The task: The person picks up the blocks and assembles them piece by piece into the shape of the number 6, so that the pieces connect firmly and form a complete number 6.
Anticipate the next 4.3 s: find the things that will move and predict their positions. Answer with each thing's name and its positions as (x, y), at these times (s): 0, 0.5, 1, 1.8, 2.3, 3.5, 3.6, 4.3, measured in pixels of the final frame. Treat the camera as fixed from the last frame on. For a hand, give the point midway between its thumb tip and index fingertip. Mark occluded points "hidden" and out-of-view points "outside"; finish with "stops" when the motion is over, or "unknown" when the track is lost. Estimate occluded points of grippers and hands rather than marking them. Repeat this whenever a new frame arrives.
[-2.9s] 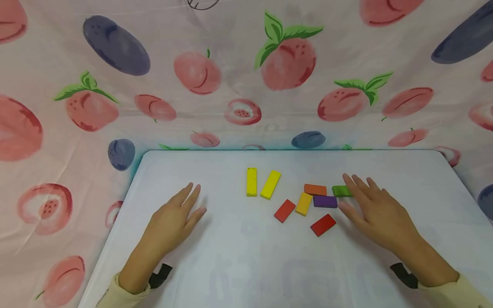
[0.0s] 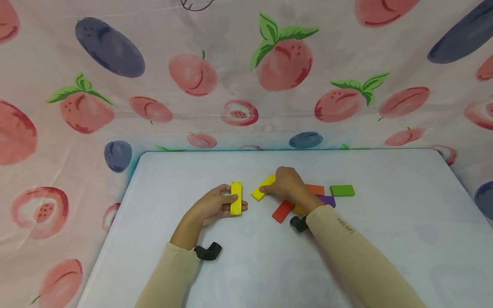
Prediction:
long yellow block: (236, 198) (235, 205) (237, 210) (237, 214) (237, 218) (239, 216) stops
long yellow block: (264, 187) (263, 189) (264, 184) (251, 183) (249, 183) (247, 182) stops
left hand: (238, 194) (238, 200) (241, 199) (238, 203) stops
right hand: (270, 187) (268, 184) (266, 175) (253, 175) stops

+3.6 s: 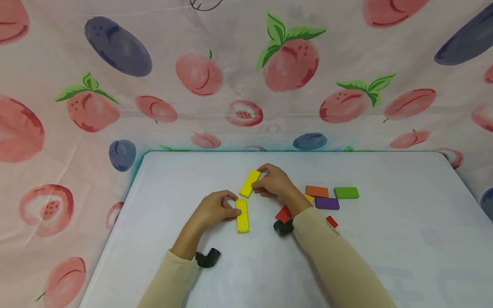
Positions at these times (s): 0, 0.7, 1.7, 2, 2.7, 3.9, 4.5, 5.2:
right hand: (255, 178) (253, 176) (253, 177) (253, 177) (253, 176) (260, 171) (271, 187) (281, 213)

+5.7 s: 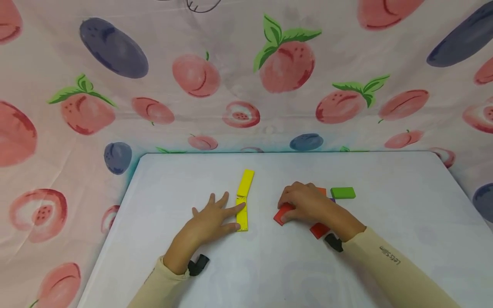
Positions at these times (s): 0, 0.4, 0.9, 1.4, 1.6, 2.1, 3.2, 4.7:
light red block: (283, 214) (284, 214) (285, 216) (273, 214) (269, 217) (264, 224) (261, 227) (259, 231)
right hand: (281, 215) (281, 215) (285, 217) (269, 216) (266, 214) (264, 219) (266, 220) (265, 223)

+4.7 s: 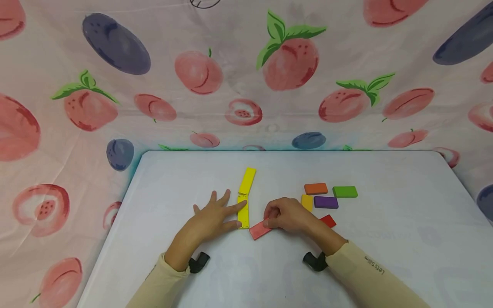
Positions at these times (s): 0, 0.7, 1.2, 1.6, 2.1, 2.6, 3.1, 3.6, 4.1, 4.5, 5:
golden yellow block: (307, 203) (307, 203) (307, 203) (307, 203) (307, 203) (307, 203) (306, 205) (307, 205) (306, 210) (297, 219) (292, 224)

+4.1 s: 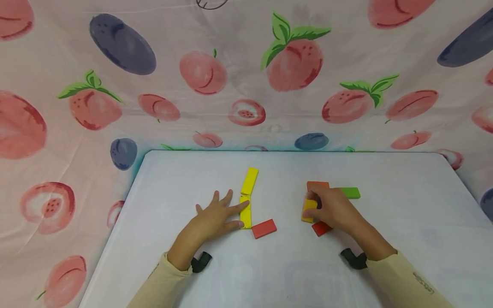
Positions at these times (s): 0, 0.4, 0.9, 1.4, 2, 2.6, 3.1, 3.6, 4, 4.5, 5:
golden yellow block: (309, 210) (300, 220) (295, 224) (293, 227) (291, 230) stops
right hand: (305, 208) (298, 219) (292, 220) (287, 222) (285, 225) stops

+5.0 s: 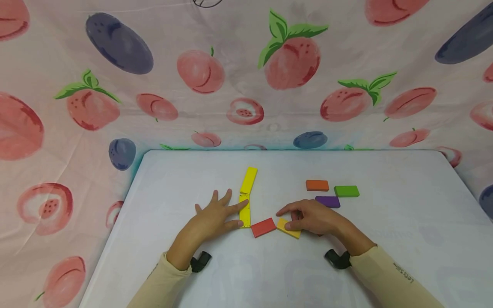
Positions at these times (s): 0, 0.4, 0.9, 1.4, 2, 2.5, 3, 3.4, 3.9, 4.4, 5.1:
dark red block: hidden hidden hidden hidden hidden (320, 231) (324, 226) (325, 226) (326, 227) (325, 231) (315, 245)
right hand: (282, 223) (286, 224) (284, 223) (285, 224) (285, 225) (294, 219) (316, 219) (321, 224) (323, 228) (318, 229) (312, 238)

